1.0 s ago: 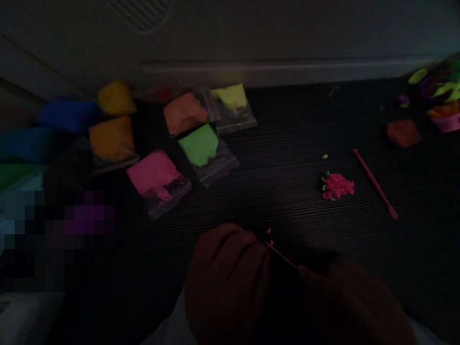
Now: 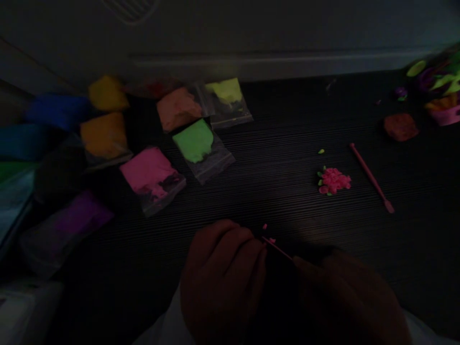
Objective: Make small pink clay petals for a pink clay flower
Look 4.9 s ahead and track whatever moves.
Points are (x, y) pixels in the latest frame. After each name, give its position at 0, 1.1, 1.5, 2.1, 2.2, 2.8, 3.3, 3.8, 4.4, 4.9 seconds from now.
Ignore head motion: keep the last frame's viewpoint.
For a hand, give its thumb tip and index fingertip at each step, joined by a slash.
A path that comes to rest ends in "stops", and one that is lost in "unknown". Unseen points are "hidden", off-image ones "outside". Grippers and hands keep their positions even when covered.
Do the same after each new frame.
pink plastic clay knife: (284, 254) (282, 262) (279, 259) (282, 261) (292, 255) (305, 234) (311, 220) (313, 217) (309, 217) (312, 222)
tiny pink clay piece: (272, 240) (277, 231) stops
left hand: (262, 252)/(265, 247) (261, 255)/(264, 251) (262, 258)/(263, 252) (260, 259)/(261, 256) (260, 259)/(261, 255) (258, 260)/(264, 250) (261, 263)/(264, 254) (253, 268)/(247, 248) (218, 265)/(224, 244) (216, 247)/(215, 218)
right hand: (306, 280)/(295, 266) (299, 284)/(291, 274) (297, 282)/(289, 271) (306, 287)/(294, 274) (308, 281)/(296, 270) (317, 263)/(314, 242) (322, 246)/(325, 231) (328, 238)/(325, 227) (324, 235)/(324, 224) (330, 240)/(325, 227)

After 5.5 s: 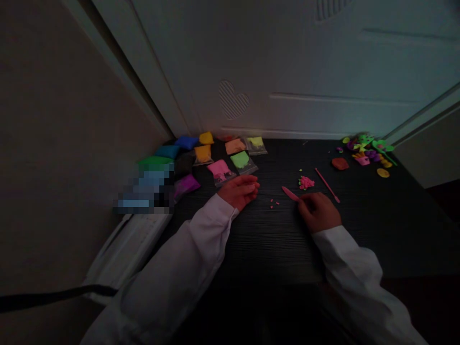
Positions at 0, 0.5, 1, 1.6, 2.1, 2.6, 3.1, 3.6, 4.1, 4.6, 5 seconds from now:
left hand: (254, 188)/(255, 179) (255, 192)/(253, 188) (254, 190)/(252, 193) (255, 189)/(254, 193) (251, 185)/(252, 190) (252, 190)/(253, 189) (250, 186)/(247, 186) (255, 190)/(253, 184) (251, 188)/(250, 187) (260, 203)/(257, 197) (259, 220)/(258, 214)

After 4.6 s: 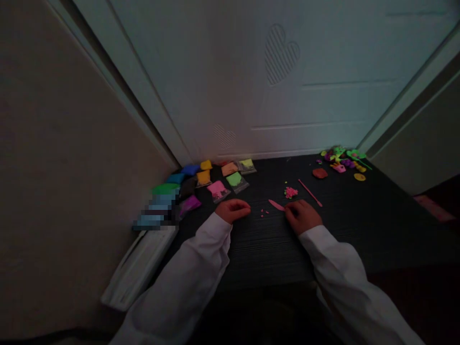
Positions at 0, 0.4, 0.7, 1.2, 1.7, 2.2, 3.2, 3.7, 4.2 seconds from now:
tiny pink clay piece: (262, 211) (262, 211) (262, 211) (262, 211) (262, 211) (262, 211) (260, 209) (256, 201) (255, 206)
left hand: (249, 212)/(247, 208) (251, 228)/(250, 223) (254, 228)/(252, 223) (253, 230)/(253, 222) (253, 229)/(252, 225) (253, 230)/(252, 224) (260, 211)/(261, 209) (255, 205)/(255, 199) (256, 206)/(252, 205)

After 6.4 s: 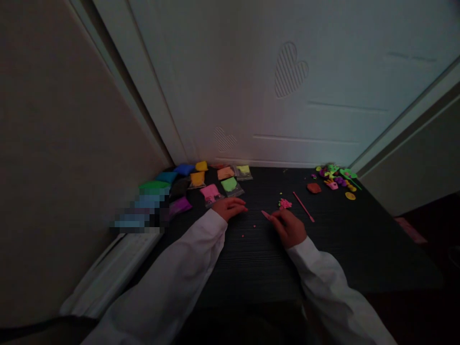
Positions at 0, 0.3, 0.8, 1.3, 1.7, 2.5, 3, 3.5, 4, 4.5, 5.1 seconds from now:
right hand: (273, 218)/(271, 219) (264, 218)/(267, 224) (265, 218)/(265, 218) (266, 218)/(268, 218) (267, 217)/(265, 214) (267, 217)/(270, 219) (269, 216)/(265, 211) (266, 219)/(263, 214) stops

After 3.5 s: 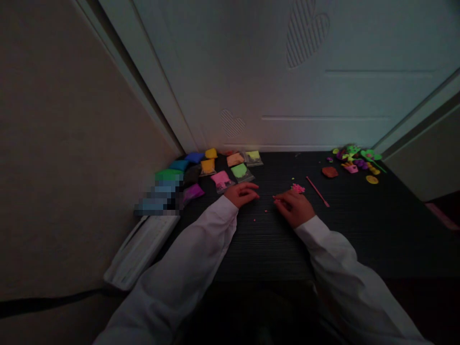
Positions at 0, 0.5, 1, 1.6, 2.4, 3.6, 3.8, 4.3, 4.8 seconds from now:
left hand: (257, 196)/(258, 188) (257, 196)/(260, 190) (256, 193)/(260, 191) (257, 195)/(260, 191) (256, 196)/(258, 192) (260, 211)/(263, 207) (257, 212)/(261, 204) (256, 202)/(257, 200) (254, 199)/(256, 198)
right hand: (277, 203)/(274, 199) (275, 206)/(271, 201) (276, 204)/(273, 201) (276, 204)/(274, 202) (276, 203)/(279, 202) (272, 211)/(270, 204) (268, 213)/(265, 208) (278, 202)/(276, 201) (280, 201)/(279, 201)

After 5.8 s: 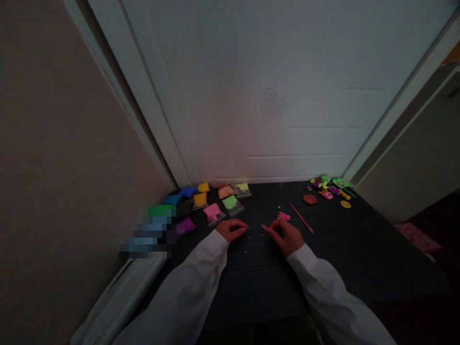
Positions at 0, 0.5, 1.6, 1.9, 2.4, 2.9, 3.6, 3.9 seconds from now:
right hand: (269, 229)/(270, 229) (270, 230)/(269, 229) (269, 233)/(266, 233) (269, 234)/(271, 238) (269, 232)/(268, 237) (269, 232)/(268, 236) (268, 235)/(270, 239) (268, 235)/(263, 231)

